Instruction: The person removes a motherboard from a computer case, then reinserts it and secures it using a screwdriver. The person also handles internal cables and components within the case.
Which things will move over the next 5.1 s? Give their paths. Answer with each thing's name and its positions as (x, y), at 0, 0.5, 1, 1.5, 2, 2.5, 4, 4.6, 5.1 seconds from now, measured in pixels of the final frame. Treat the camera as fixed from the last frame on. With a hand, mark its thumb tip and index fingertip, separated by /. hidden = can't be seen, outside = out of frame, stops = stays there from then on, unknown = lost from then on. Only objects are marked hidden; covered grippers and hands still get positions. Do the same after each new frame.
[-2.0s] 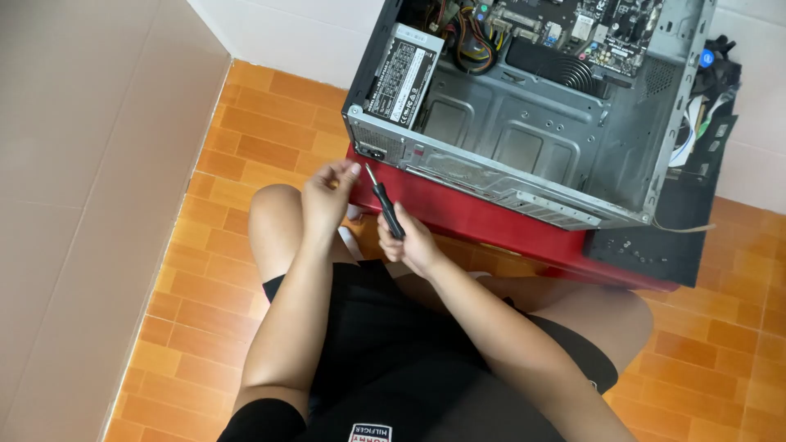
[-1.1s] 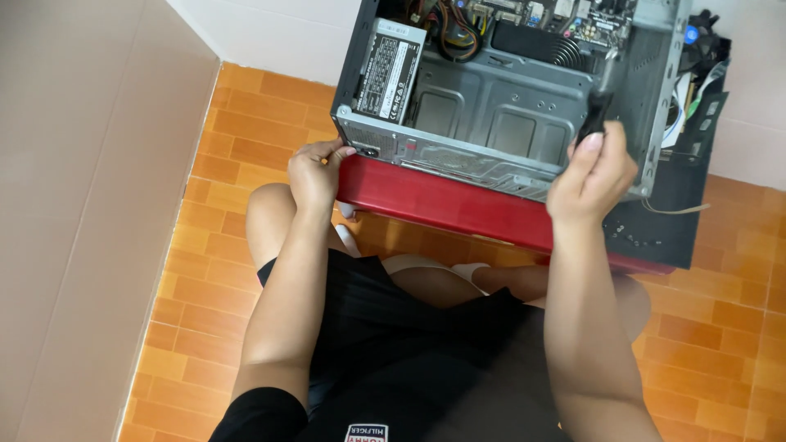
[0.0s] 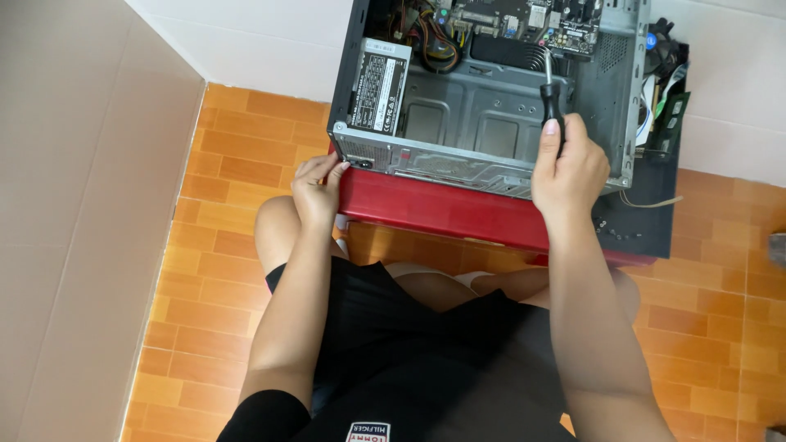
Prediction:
black-handled screwdriver: (550, 98) (530, 106) (532, 105) (625, 120) (675, 205) (664, 175) (604, 34) (619, 38) (650, 41)
black motherboard: (526, 18) (526, 18) (526, 18) (526, 18) (526, 18) (526, 18) outside outside outside
left hand: (347, 164)/(337, 153) (344, 163)/(338, 152) (328, 165)/(316, 141) (475, 141)/(470, 105) (478, 144)/(460, 127) (477, 139)/(458, 127) outside outside outside
right hand: (557, 124)/(553, 135) (532, 128)/(541, 145) (534, 128)/(540, 141) (624, 156)/(617, 139) (669, 213)/(666, 222) (660, 196)/(654, 195) (599, 25)/(620, 12) (585, 38)/(605, 25) (597, 35)/(627, 43)

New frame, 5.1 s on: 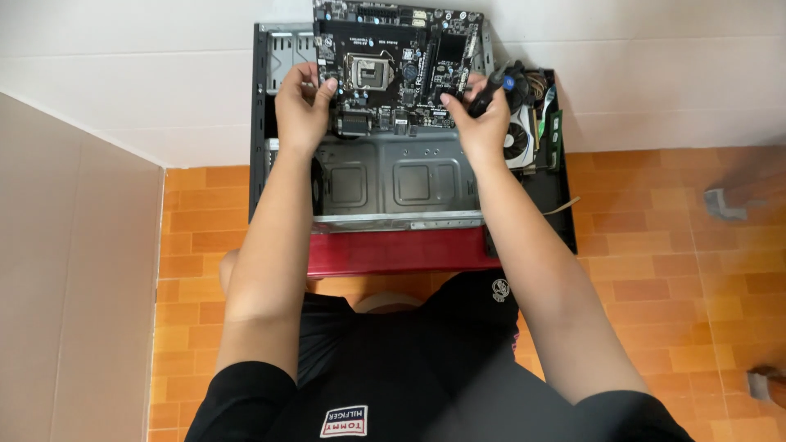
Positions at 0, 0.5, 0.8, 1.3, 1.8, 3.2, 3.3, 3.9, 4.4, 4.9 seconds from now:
black-handled screwdriver: (488, 93) (497, 87) (491, 83) (464, 97) (454, 96) (478, 93) (485, 95) (488, 98) (486, 96) (453, 132)
left hand: (331, 80)/(319, 84) (326, 80)/(314, 67) (317, 78)/(308, 70) (305, 64)/(317, 65) (363, 109)/(344, 97) (428, 183)/(423, 174) (421, 184)/(424, 173) (424, 163)/(430, 168) (429, 176)/(433, 180) (421, 155)/(422, 146)
right hand: (447, 96)/(472, 98) (456, 96)/(476, 98) (453, 98)/(469, 97) (433, 112)/(448, 102) (436, 110)/(458, 57) (455, 87)/(462, 89) (461, 85)/(470, 96) (473, 80)/(487, 115) (467, 82)/(472, 90) (431, 122)/(437, 130)

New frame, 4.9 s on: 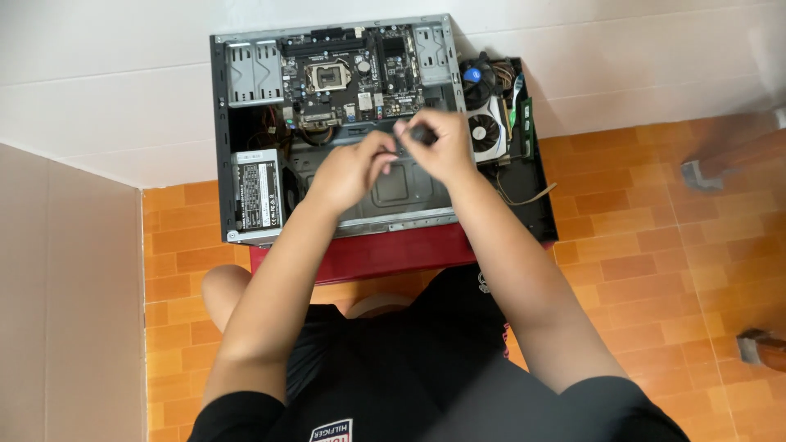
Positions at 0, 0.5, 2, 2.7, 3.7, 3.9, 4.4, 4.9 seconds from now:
black-handled screwdriver: (420, 134) (408, 143) (513, 217) (520, 188) (419, 89) stops
left hand: (391, 159)/(391, 150) (381, 157)/(378, 151) (392, 175)/(384, 171) (389, 169)/(382, 172) (271, 65)/(260, 72) (287, 69)/(284, 77) (292, 80)/(285, 77) (290, 81)/(288, 84)
right hand: (398, 126)/(404, 132) (380, 151)/(384, 150) (510, 224)/(515, 220) (514, 199)/(519, 188) (406, 83)/(416, 82) (402, 85)/(416, 79) (396, 92)/(421, 67) (394, 100)/(419, 77)

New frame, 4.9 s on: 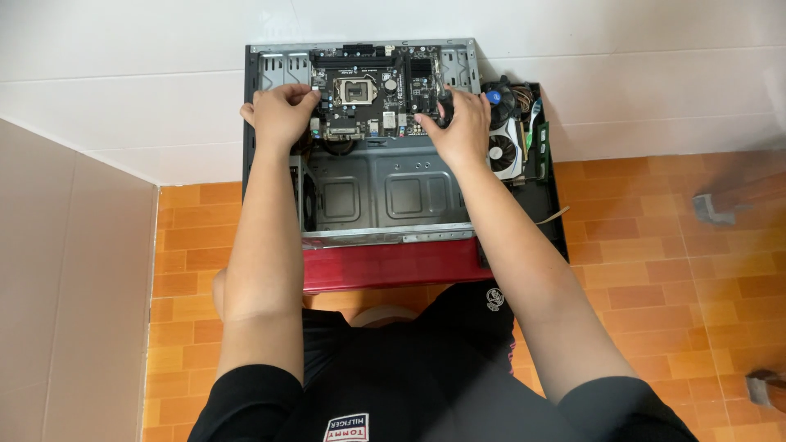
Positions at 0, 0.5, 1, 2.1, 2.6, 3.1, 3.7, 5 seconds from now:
black-handled screwdriver: (445, 107) (446, 111) (444, 112) (488, 99) (483, 98) (483, 96) (472, 97) (416, 132)
black motherboard: (375, 91) (375, 92) (374, 100) (386, 116) (384, 123) (390, 132) (395, 139) (376, 187)
left hand: (318, 91)/(314, 93) (316, 86)/(306, 86) (318, 92)/(308, 99) (322, 109)/(313, 111) (331, 124)/(317, 127) (346, 159)/(343, 130) (377, 123)/(376, 107) (375, 149)/(370, 155)
right hand: (416, 115)/(441, 95) (419, 120)/(445, 122) (415, 125)/(446, 114) (441, 95)/(471, 109) (440, 94)/(469, 109) (443, 98)/(468, 110) (432, 103)/(458, 112) (393, 141)/(396, 144)

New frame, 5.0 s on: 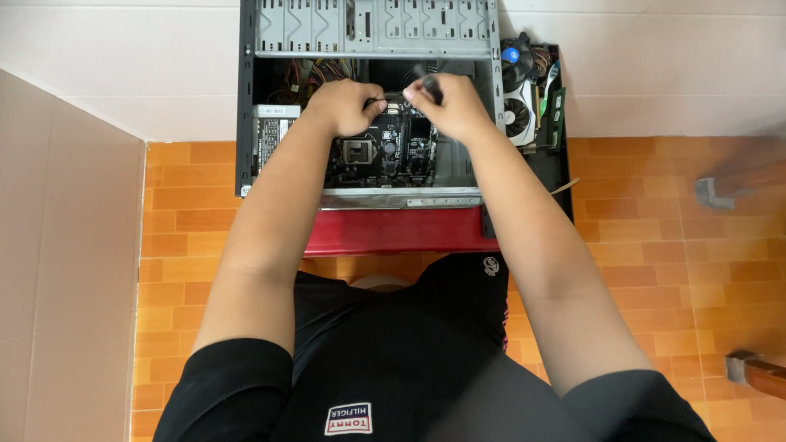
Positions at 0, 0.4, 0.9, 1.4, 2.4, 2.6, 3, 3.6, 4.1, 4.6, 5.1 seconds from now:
black-handled screwdriver: (430, 86) (419, 108) stops
left hand: (383, 104)/(377, 111) (383, 112)/(386, 114) (382, 108)/(387, 111) (382, 110)/(383, 114) (390, 113)/(388, 113) (387, 113)/(387, 109) (385, 111)/(384, 107) (387, 112)/(384, 111) (388, 112)/(385, 105) (387, 114)/(385, 114) (386, 123)/(383, 117)
right hand: (404, 94)/(406, 98) (403, 117)/(417, 127) (397, 119)/(417, 117) stops

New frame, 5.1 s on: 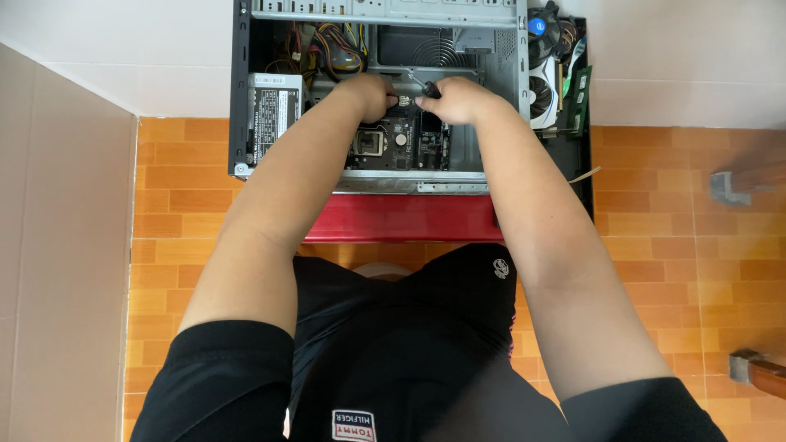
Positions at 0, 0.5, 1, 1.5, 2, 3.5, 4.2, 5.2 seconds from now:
black-handled screwdriver: (427, 87) (425, 89) (425, 91) (426, 89) (426, 91) (614, 135) (551, 209) (603, 158)
left hand: (395, 101)/(391, 95) (389, 104)/(385, 94) (395, 107)/(383, 100) (366, 113)/(362, 119) (392, 111)/(383, 103) (392, 112)/(406, 102) (387, 107)/(406, 102) (392, 103)/(399, 101)
right hand: (414, 99)/(433, 95) (413, 102)/(431, 103) (415, 105)/(436, 103) (417, 102)/(434, 98) (417, 102)/(438, 95) (573, 124)/(581, 139) (539, 210)/(544, 224) (576, 156)/(572, 150)

